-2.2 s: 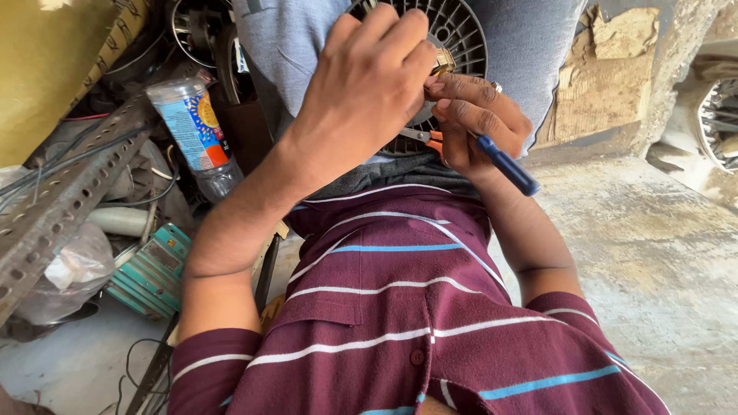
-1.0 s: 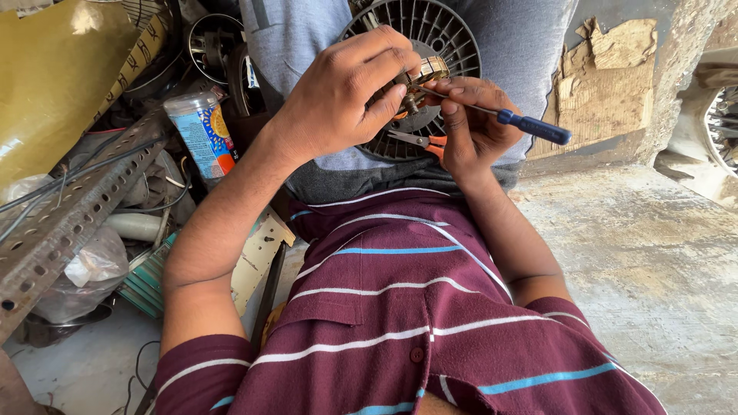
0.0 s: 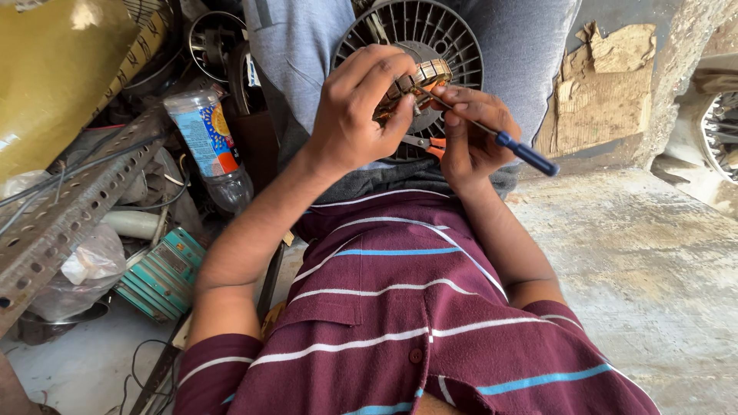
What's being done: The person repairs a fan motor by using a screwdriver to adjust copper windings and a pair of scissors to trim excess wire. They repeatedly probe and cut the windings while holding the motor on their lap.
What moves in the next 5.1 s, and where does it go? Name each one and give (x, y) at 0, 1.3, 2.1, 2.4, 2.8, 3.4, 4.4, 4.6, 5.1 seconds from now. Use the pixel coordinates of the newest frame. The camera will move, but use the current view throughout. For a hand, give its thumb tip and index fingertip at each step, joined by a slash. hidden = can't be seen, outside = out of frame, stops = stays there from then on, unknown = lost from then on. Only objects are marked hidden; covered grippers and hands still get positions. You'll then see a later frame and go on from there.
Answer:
fan motor stator with copper windings: (412, 88) (413, 98) (423, 89) (426, 86) (409, 104) (414, 101) stops
blue-handled screwdriver: (494, 134) (542, 78) (507, 91) (458, 91) stops
orange-handled scissors: (428, 144) (428, 144) (428, 144) (428, 144) (428, 160) (466, 137) (434, 127) (432, 133) (428, 139)
left hand: (410, 92)/(410, 63) (414, 98)/(410, 86) (402, 95)/(392, 97) (403, 93)/(401, 88) (407, 112)/(391, 85) (408, 100)/(388, 68) (411, 100)/(394, 82) (412, 106)/(402, 76) (407, 101)/(411, 79)
right hand: (455, 110)/(463, 107) (487, 79)/(499, 72) (475, 120)/(481, 110) (467, 121)/(475, 104) (450, 173)/(427, 154) (445, 153)/(462, 121) (447, 142)/(443, 105) (442, 154)/(437, 118) (428, 167)/(435, 122)

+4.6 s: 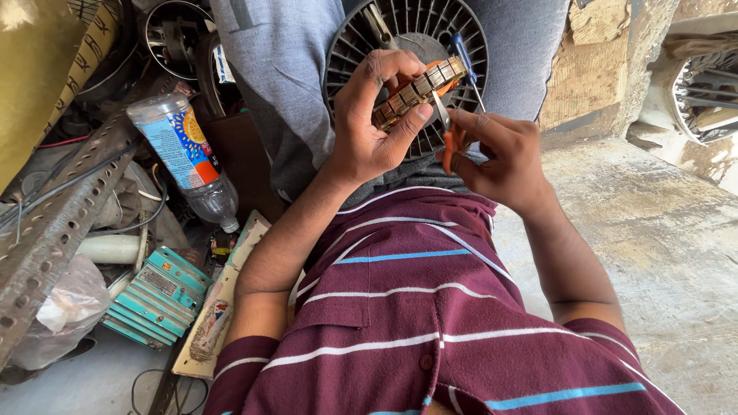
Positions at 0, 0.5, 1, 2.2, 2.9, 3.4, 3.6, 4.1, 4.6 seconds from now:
fan motor stator with copper windings: (419, 90) (421, 90) (436, 87) (426, 101) (431, 118) (421, 119) (419, 120) (416, 106) (417, 107)
orange-handled scissors: (447, 130) (446, 139) (446, 137) (467, 140) (459, 179) (444, 146) (445, 133) stops
left hand: (427, 104)/(416, 72) (423, 100)/(425, 74) (435, 93)/(430, 89) (435, 78)/(420, 89) (415, 80)/(408, 76) (357, 81)/(340, 67) (426, 118)/(396, 71) (425, 107)/(394, 65) (429, 110)/(399, 65)
right hand: (453, 148)/(448, 111) (441, 165)/(448, 117) (453, 157)/(450, 120) (489, 177)/(463, 137) (480, 202)/(464, 177) (445, 168)/(446, 151) (450, 162)/(445, 138) (455, 163)/(442, 143) (472, 90)/(479, 61)

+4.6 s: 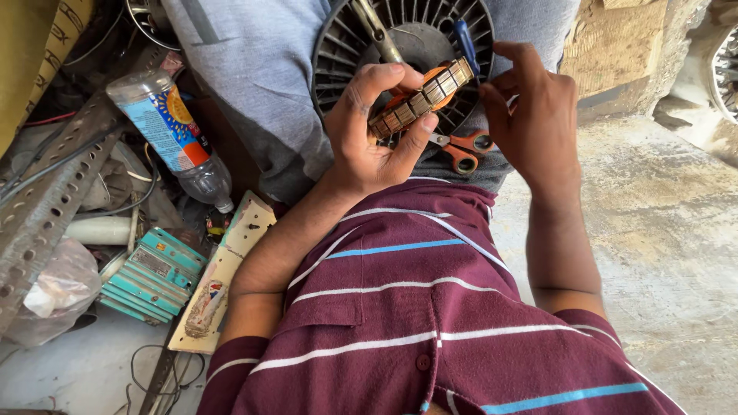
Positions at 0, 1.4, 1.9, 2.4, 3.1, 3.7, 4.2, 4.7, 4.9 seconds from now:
fan motor stator with copper windings: (421, 99) (410, 78) (412, 76) (416, 77) stops
blue-handled screwdriver: (474, 67) (532, 86) (548, 76) (550, 46) (534, 148) (483, 179) (489, 164) (462, 201) (486, 189)
left hand: (433, 115)/(399, 68) (411, 105)/(376, 63) (410, 104)/(379, 63) (412, 105)/(383, 63) (410, 104)/(381, 63) (411, 102)/(382, 61) (415, 104)/(384, 61) (418, 97)/(396, 54) (414, 97)/(393, 59)
right hand: (484, 82)/(494, 51) (501, 91)/(510, 81) (518, 78)/(520, 74) (518, 56)/(517, 58) (495, 130)/(521, 122) (458, 141)/(472, 152) (459, 142)/(479, 135) (431, 153)/(452, 162) (439, 116)/(443, 119)

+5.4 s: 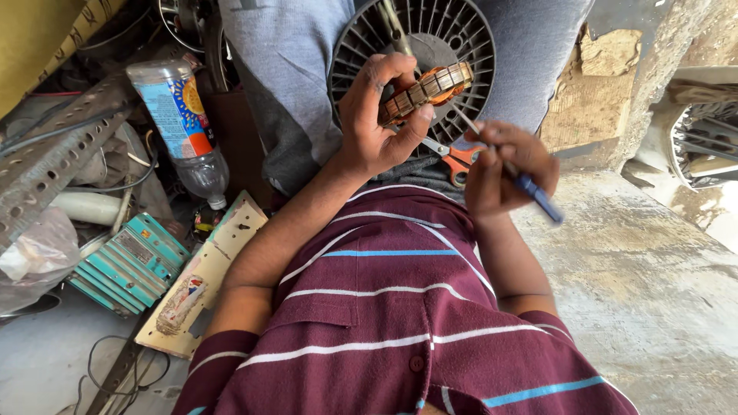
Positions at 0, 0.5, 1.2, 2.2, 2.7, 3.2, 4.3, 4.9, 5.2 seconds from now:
blue-handled screwdriver: (512, 171) (543, 92) (548, 79) (545, 67) (543, 64) (548, 87) (538, 99) (525, 152) (523, 141)
right hand: (492, 150)/(518, 149) (513, 86)/(530, 80) (514, 76)/(536, 70) (510, 72)/(534, 59) (507, 68)/(531, 57) (501, 87)/(542, 67) (500, 95)/(538, 80) (490, 131)/(526, 136) (487, 120)/(524, 122)

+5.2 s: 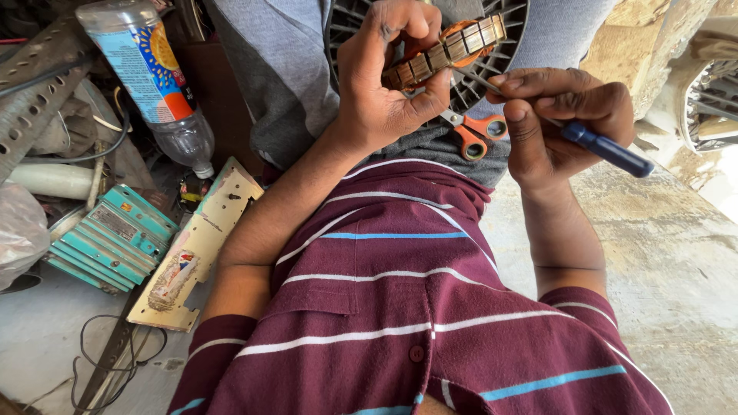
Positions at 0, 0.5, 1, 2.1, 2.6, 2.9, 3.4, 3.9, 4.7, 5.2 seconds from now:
fan motor stator with copper windings: (444, 53) (444, 56) (445, 57) (447, 50) (444, 47) (445, 46) (446, 48) (440, 50) (427, 71) (419, 56)
blue-handled screwdriver: (560, 124) (586, 41) (566, 37) (474, 154) (501, 152) (506, 151) (490, 160) (480, 163) (575, 50) (573, 62)
left hand: (448, 60)/(424, 34) (449, 64)/(429, 39) (446, 68)/(431, 31) (442, 67)/(430, 13) (446, 59)/(428, 16) (446, 59)/(427, 16) (446, 61)/(429, 21) (444, 68)/(420, 23) (425, 88)/(419, 97) (409, 80)/(413, 80)
right hand: (520, 98)/(562, 102) (535, 49)/(572, 29) (534, 38)/(553, 26) (461, 121)/(488, 125) (476, 123)/(506, 137) (477, 121)/(507, 133) (467, 121)/(490, 143) (459, 113)/(482, 144) (540, 80)/(547, 48) (520, 104)/(499, 98)

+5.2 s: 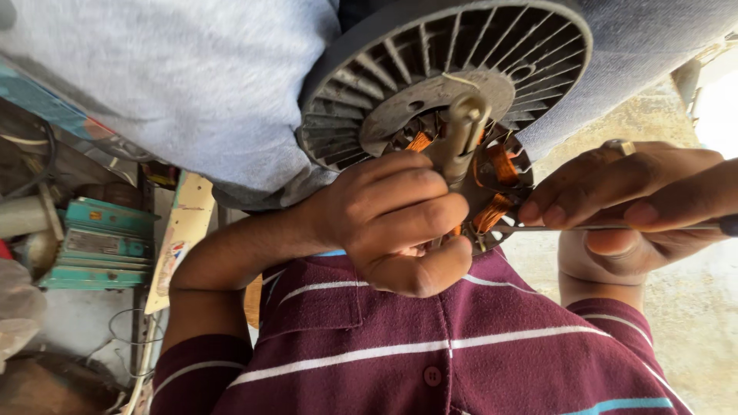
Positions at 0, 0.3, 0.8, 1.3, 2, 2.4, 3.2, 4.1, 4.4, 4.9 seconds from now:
fan motor stator with copper windings: (473, 188) (467, 173) (469, 185) (471, 177) (474, 173) (481, 177) (499, 189) (536, 268) (517, 275) (514, 218)
blue-handled screwdriver: (698, 226) (707, 222) (704, 199) (659, 172) (645, 163) (649, 149) (620, 101) (589, 171) stops
orange-handled scissors: hidden hidden hidden hidden hidden hidden hidden (506, 204) (515, 215) (712, 262)
left hand: (458, 227)/(466, 247) (481, 215)/(504, 254) (487, 223)/(492, 253) (481, 233)/(498, 250) (500, 230)/(506, 245) (510, 232)/(506, 244) (503, 235)/(512, 230) (516, 307)/(525, 265) (510, 261)/(586, 304) (526, 207)/(560, 224)
right hand: (601, 246)/(573, 228) (619, 230)/(623, 199) (602, 233)/(616, 193) (563, 217)/(597, 174) (564, 217)/(587, 176) (564, 219)/(584, 181) (571, 168)/(599, 118) (504, 193)/(522, 176) (514, 213)/(515, 190) (617, 251)/(664, 189)

